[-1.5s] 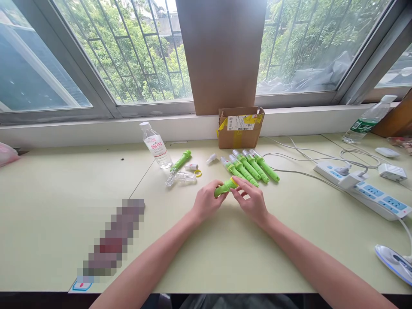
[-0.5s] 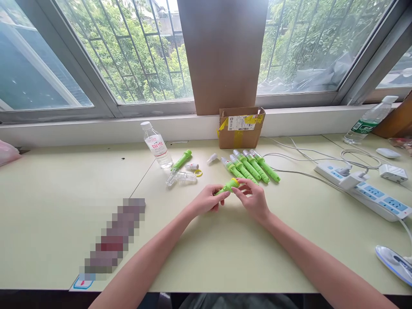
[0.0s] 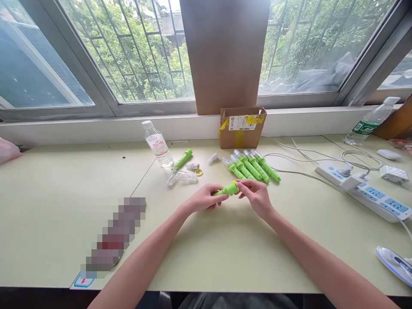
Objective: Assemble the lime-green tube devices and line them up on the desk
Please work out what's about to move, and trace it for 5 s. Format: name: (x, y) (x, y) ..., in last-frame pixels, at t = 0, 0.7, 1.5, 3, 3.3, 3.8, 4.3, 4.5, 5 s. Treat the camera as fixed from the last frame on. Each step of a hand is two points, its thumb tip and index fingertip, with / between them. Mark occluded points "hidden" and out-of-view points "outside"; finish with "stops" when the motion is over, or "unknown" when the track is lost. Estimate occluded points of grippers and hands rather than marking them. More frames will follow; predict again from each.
left hand: (229, 196)/(226, 200) (231, 194)/(227, 198) (231, 192)/(228, 197) (234, 192)/(227, 201) (234, 193)/(227, 201) (235, 194)/(228, 202) (235, 193)/(230, 204) (235, 192)/(231, 203) (235, 192)/(235, 198)
right hand: (239, 185)/(236, 186) (235, 189)/(235, 181) (233, 191)/(232, 177) (233, 190)/(233, 176) (232, 191)/(234, 176) (233, 191)/(232, 177) (232, 190)/(235, 178) (232, 191)/(240, 181) (232, 192)/(243, 186)

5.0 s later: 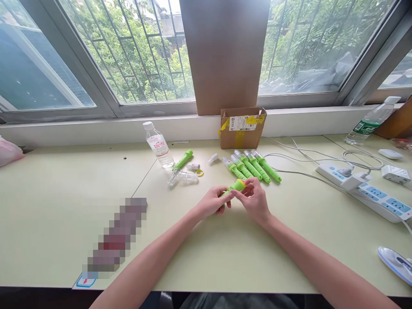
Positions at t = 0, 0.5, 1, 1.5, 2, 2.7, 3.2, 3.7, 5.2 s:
left hand: (236, 192)/(236, 198) (236, 192)/(235, 199) (234, 190)/(233, 196) (232, 189)/(233, 195) (229, 189)/(226, 189) (228, 187)/(227, 194) (225, 184)/(222, 195) (231, 192)/(224, 191) (230, 191)/(222, 192)

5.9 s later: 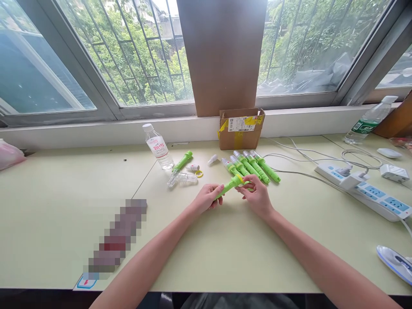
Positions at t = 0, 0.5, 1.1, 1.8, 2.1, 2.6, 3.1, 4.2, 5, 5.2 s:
left hand: (225, 185)/(224, 198) (228, 193)/(223, 202) (228, 188)/(223, 196) (226, 185)/(220, 197) (224, 183)/(222, 197) (224, 183)/(224, 199) (230, 191)/(226, 197) stops

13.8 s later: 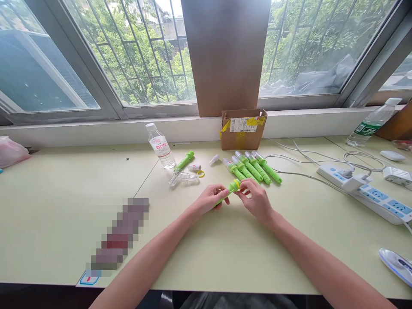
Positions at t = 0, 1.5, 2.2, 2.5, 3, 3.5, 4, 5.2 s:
left hand: (231, 190)/(229, 198) (234, 196)/(231, 200) (233, 198)/(227, 192) (231, 194)/(225, 194) (231, 190)/(229, 197) (234, 197)/(226, 193) (233, 192)/(232, 199) (233, 189)/(232, 198)

